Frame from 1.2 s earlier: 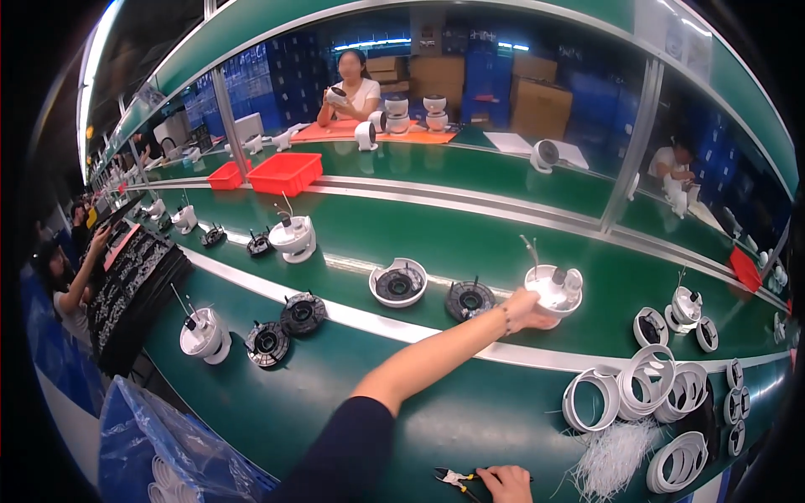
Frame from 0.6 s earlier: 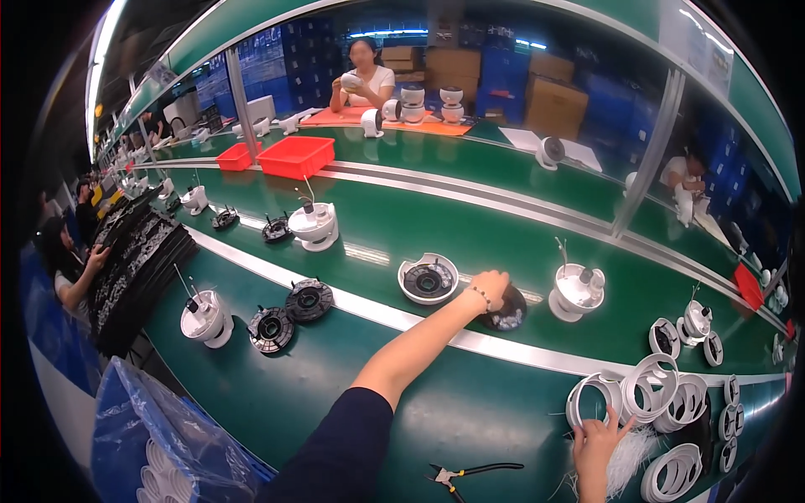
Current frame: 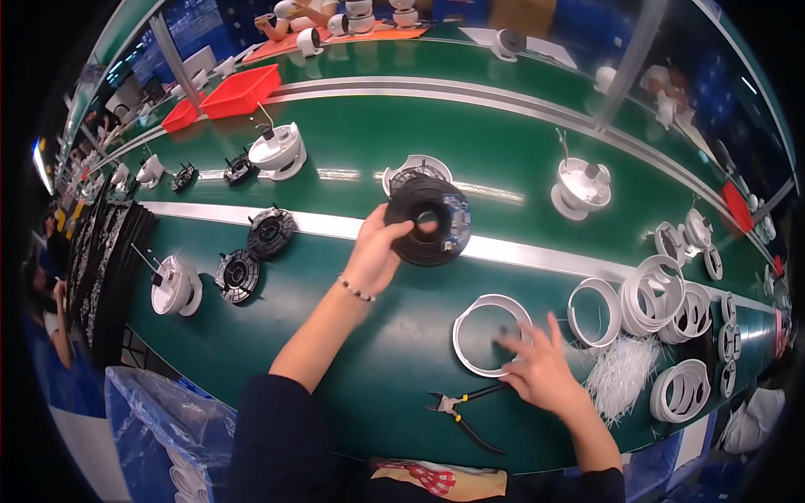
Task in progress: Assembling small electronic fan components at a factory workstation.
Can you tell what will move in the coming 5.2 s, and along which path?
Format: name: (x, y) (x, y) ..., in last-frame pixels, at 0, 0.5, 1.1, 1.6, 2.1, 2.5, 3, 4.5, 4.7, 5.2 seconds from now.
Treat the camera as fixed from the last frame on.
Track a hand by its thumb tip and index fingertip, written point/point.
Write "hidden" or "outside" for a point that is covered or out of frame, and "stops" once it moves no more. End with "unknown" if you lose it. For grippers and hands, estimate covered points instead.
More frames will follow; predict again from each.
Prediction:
black disc with circuit board: (428, 223) (439, 238) (414, 277) (409, 254) (417, 265) (425, 266) (429, 268) (436, 200) stops
white plastic housing ring: (493, 334) (519, 286) (466, 261) (451, 251) (425, 268) (435, 268) (431, 266) (437, 199) stops
black disc with circuit board: (239, 169) (239, 169) (239, 169) (239, 169) (239, 169) (239, 169) (239, 169) (239, 169) (239, 169) (292, 196)
white plastic housing ring: (594, 312) (594, 312) (594, 312) (594, 312) (594, 312) (594, 312) (594, 312) (560, 318) (487, 312) (417, 323)
left hand: (410, 224)/(414, 200) (429, 250)/(429, 222) (413, 227)/(453, 222) (371, 217)/(428, 218) (373, 228)/(430, 233) (387, 238)/(431, 235) (380, 233)/(442, 238) (347, 175)/(352, 166) (290, 162)/(283, 149) (298, 194)/(296, 183)
right hand: (505, 381)/(508, 351) (495, 329)/(544, 249) (447, 305)/(493, 225) (437, 288)/(493, 210) (415, 298)/(472, 223) (410, 307)/(473, 235) (411, 305)/(473, 225) (544, 354)/(546, 344) (472, 353)/(472, 345) (428, 368)/(407, 277)

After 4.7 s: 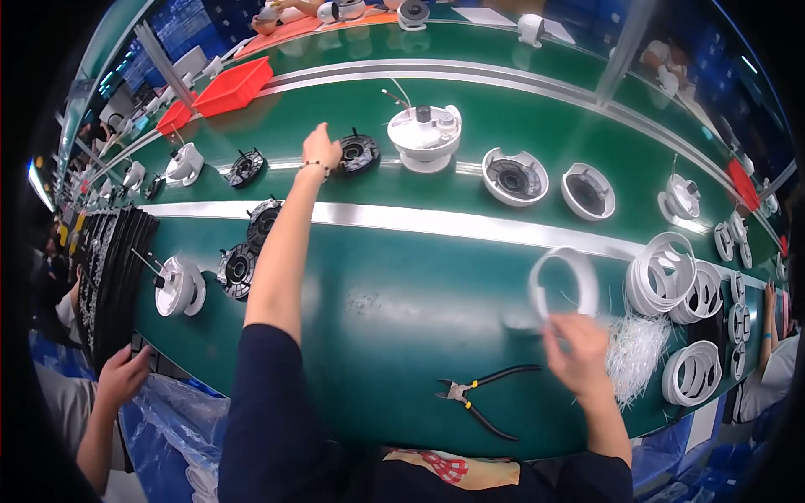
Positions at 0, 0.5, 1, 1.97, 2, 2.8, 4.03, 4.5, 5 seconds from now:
black disc with circuit board: (355, 153) (375, 168) (396, 236) (417, 257) (410, 257) (386, 259) (429, 261) (435, 268) (447, 263)
white plastic housing ring: (563, 287) (496, 299) (458, 240) (418, 254) (413, 255) (384, 256) (431, 258) (435, 265) (447, 261)
left hand: (339, 141)/(330, 127) (356, 173)/(350, 161) (389, 262)/(368, 225) (360, 230)/(425, 228) (356, 231)/(421, 227) (317, 233)/(391, 217) (376, 216)/(439, 219) (381, 218)/(452, 227) (422, 242)/(465, 233)
right hand: (550, 326)/(553, 318) (505, 344)/(487, 256) (455, 250)/(466, 215) (393, 300)/(461, 215) (390, 301)/(454, 213) (373, 313)/(422, 205) (412, 310)/(473, 203) (419, 318)/(470, 212) (418, 307)/(489, 217)

